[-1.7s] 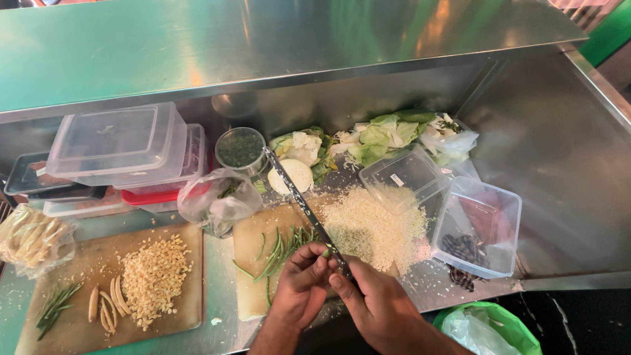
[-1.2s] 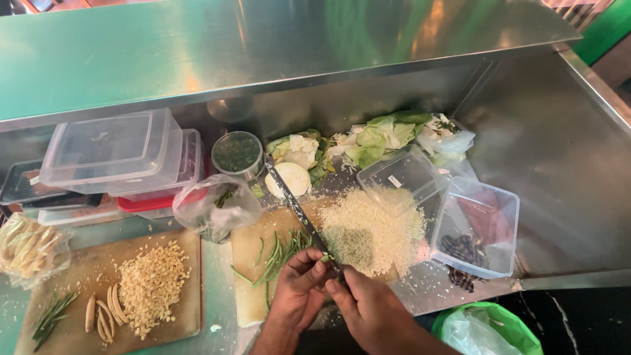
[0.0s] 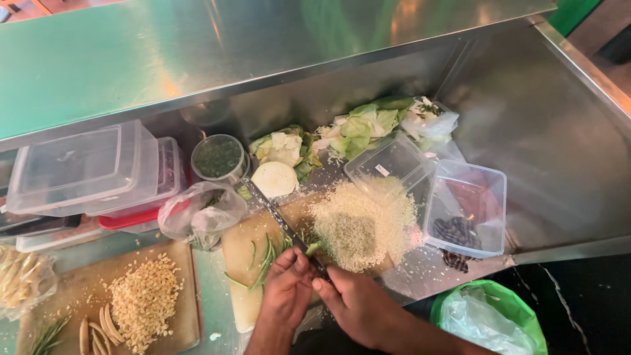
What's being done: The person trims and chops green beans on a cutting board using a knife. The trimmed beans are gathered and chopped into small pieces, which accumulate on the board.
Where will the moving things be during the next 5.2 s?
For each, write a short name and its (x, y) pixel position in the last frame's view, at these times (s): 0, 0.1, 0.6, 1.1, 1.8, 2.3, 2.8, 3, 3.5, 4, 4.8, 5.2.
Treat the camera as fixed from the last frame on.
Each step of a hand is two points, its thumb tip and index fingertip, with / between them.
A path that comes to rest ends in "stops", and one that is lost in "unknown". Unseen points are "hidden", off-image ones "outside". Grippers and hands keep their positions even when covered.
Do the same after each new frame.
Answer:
long kitchen knife: (284, 226) (285, 220) (282, 239) (287, 236) (369, 187) (297, 201) (311, 192) (324, 188) (294, 224) (290, 232) stops
green bean: (312, 248) (311, 249) (295, 257) (305, 258) (311, 248) (324, 264) (329, 262) (319, 260) (311, 263) (311, 262) (311, 256) (313, 253)
left hand: (300, 257)/(304, 256) (295, 260)/(303, 254) (283, 268)/(292, 267) (290, 268)/(303, 272) (289, 267)/(294, 266) (315, 265)/(332, 266) (329, 275)/(331, 267) (314, 268)/(323, 259) (310, 270)/(315, 258) (308, 271)/(313, 261) (309, 266)/(303, 233) (309, 261)/(301, 225)
right hand: (316, 285)/(326, 289) (319, 283)/(322, 282) (315, 294)/(315, 267) (320, 295)/(326, 290) (348, 263)/(353, 241) (337, 267)/(337, 257) (334, 272)/(340, 261) (330, 263)/(331, 262) (329, 288)/(330, 297) (329, 295)/(339, 300) (330, 287)/(346, 308) (331, 287)/(345, 311)

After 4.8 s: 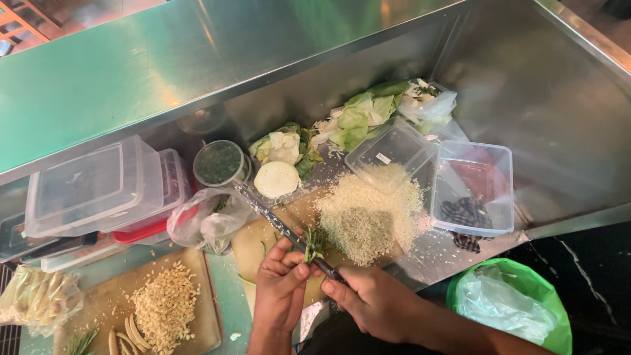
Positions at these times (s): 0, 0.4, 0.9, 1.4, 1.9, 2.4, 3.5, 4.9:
long kitchen knife: (287, 232) (290, 234) (285, 239) (286, 238) (288, 221) (291, 227) (294, 226) (345, 207)
green bean: (310, 255) (311, 252) (312, 251) (312, 250) (314, 242) (312, 242) (315, 241) hidden
green bean: (248, 281) (248, 281) (248, 281) (248, 281) (248, 281) (248, 281) (248, 281) (264, 268)
left hand: (307, 266)/(300, 233) (307, 261)/(298, 225) (309, 262)/(301, 227) (311, 260)/(299, 223) (303, 257)/(307, 250) (298, 257)/(303, 251) (304, 253)/(316, 254) (278, 275)/(276, 273)
right hand: (327, 286)/(346, 305) (329, 285)/(346, 308) (324, 289)/(343, 309) (322, 288)/(337, 297) (325, 277)/(333, 294) (324, 277)/(336, 297) (323, 268)/(331, 288) (361, 249)/(374, 262)

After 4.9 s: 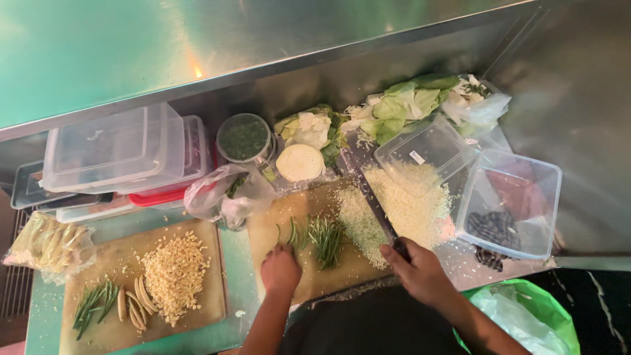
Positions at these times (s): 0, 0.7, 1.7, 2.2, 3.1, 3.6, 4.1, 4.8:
long kitchen knife: (373, 203) (325, 186) (298, 211) (297, 215) (305, 211) (307, 205) (299, 215) (310, 209)
green bean: (277, 248) (324, 255) (321, 258) (320, 252) (328, 239) (331, 244) (331, 246) (334, 238)
left hand: (290, 258)/(288, 254) (319, 259)/(329, 259) (305, 255)/(319, 246) (309, 252)/(321, 244) (316, 254)/(323, 246) (318, 257)/(321, 247) (315, 256)/(320, 246) (318, 252)/(329, 246)
right hand: (384, 250)/(394, 265) (331, 254)/(332, 246) (332, 283)/(330, 262) (331, 283)/(336, 274) (337, 278)/(345, 274) (339, 276)/(344, 269) (335, 282)/(346, 279) (342, 280)/(345, 272)

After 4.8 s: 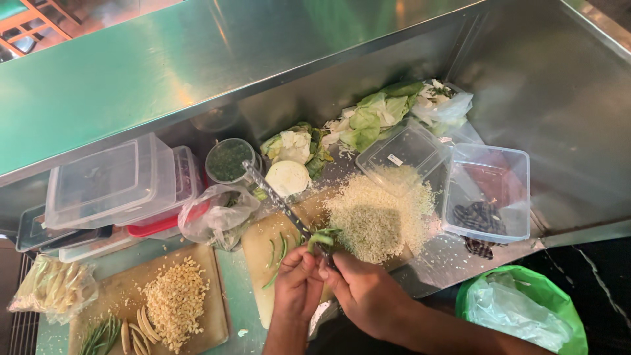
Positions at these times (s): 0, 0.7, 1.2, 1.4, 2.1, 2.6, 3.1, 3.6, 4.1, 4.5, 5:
long kitchen knife: (289, 213) (286, 228) (330, 172) (296, 201) (314, 186) (295, 209) (292, 215) (285, 225) (282, 224) (284, 236) (296, 217)
green bean: (318, 240) (320, 241) (328, 247) (332, 256) (327, 262) (321, 260) (321, 263) (313, 257) (314, 258) (312, 256) (322, 245)
left hand: (305, 257)/(316, 250) (301, 255)/(305, 249) (317, 275)/(330, 256) (323, 261)/(336, 247) (317, 264)/(324, 258) (314, 264)/(322, 256) (317, 266)/(324, 259) (308, 264)/(314, 256) (310, 267)/(315, 261) (313, 263)/(315, 244) (310, 264)/(317, 247)
right hand: (325, 274)/(328, 268) (329, 282)/(339, 279) (345, 248)/(345, 241) (339, 268)/(336, 252) (336, 265)/(341, 249) (335, 282)/(330, 281) (335, 285)/(336, 280) (332, 293)/(325, 268) (332, 291)/(329, 275) (332, 296)/(330, 285) (339, 281)/(346, 298)

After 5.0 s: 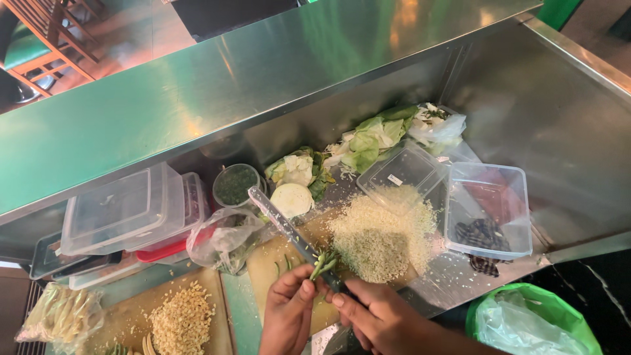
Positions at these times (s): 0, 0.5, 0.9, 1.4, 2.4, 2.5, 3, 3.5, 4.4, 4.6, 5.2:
long kitchen knife: (295, 239) (288, 236) (282, 253) (284, 248) (289, 248) (290, 248) (297, 239) (294, 249) (372, 246) (371, 249) (357, 252)
green bean: (320, 266) (322, 267) (320, 270) (324, 268) (328, 259) (329, 258) (329, 252) (336, 260) (324, 287) hidden hidden
left hand: (309, 285)/(316, 269) (312, 287)/(320, 282) (308, 283)/(312, 288) (311, 281)/(315, 285) (307, 273)/(313, 278) (308, 272)/(314, 276) (305, 278)/(315, 274) (312, 278)/(318, 282) (315, 301)/(325, 306) (312, 302)/(311, 302) (289, 290)/(286, 290)
right hand: (337, 301)/(346, 319) (333, 299)/(336, 304) (330, 309)/(331, 302) (331, 306)/(327, 301) (332, 303)/(344, 317) (333, 300)/(340, 314) (337, 294)/(332, 304) (332, 297)/(338, 312) (379, 259)/(374, 272) (378, 263)/(374, 274) (367, 277)/(363, 285)

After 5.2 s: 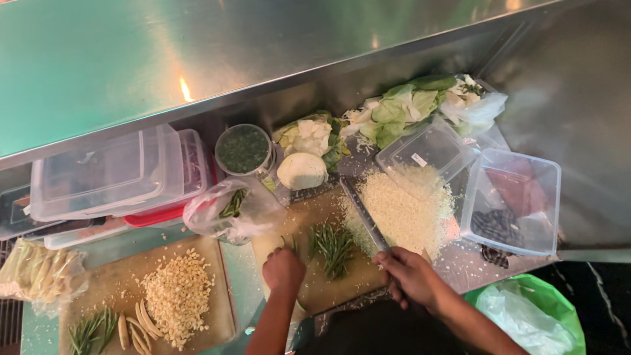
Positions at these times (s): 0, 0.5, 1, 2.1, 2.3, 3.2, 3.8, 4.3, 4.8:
long kitchen knife: (374, 231) (366, 246) (320, 212) (305, 235) (304, 239) (316, 239) (317, 239) (315, 231) (390, 221)
green bean: (294, 245) (288, 269) (381, 324) (377, 309) (376, 308) (387, 282) (387, 272) (367, 254) (328, 258)
left hand: (292, 258)/(289, 257) (288, 259)/(284, 256) (336, 280)/(345, 278) (322, 270)/(329, 261) (321, 268)/(329, 259) (322, 258)/(332, 253) (322, 262)/(327, 261) (318, 255)/(327, 253) (319, 256)/(322, 258)
right hand: (383, 258)/(376, 264) (375, 278)/(377, 281) (344, 285)/(349, 272) (353, 308)/(356, 293) (351, 309)/(358, 295) (359, 302)/(351, 263) (359, 302)/(350, 277) (351, 284)/(351, 293) (397, 247)/(384, 252)

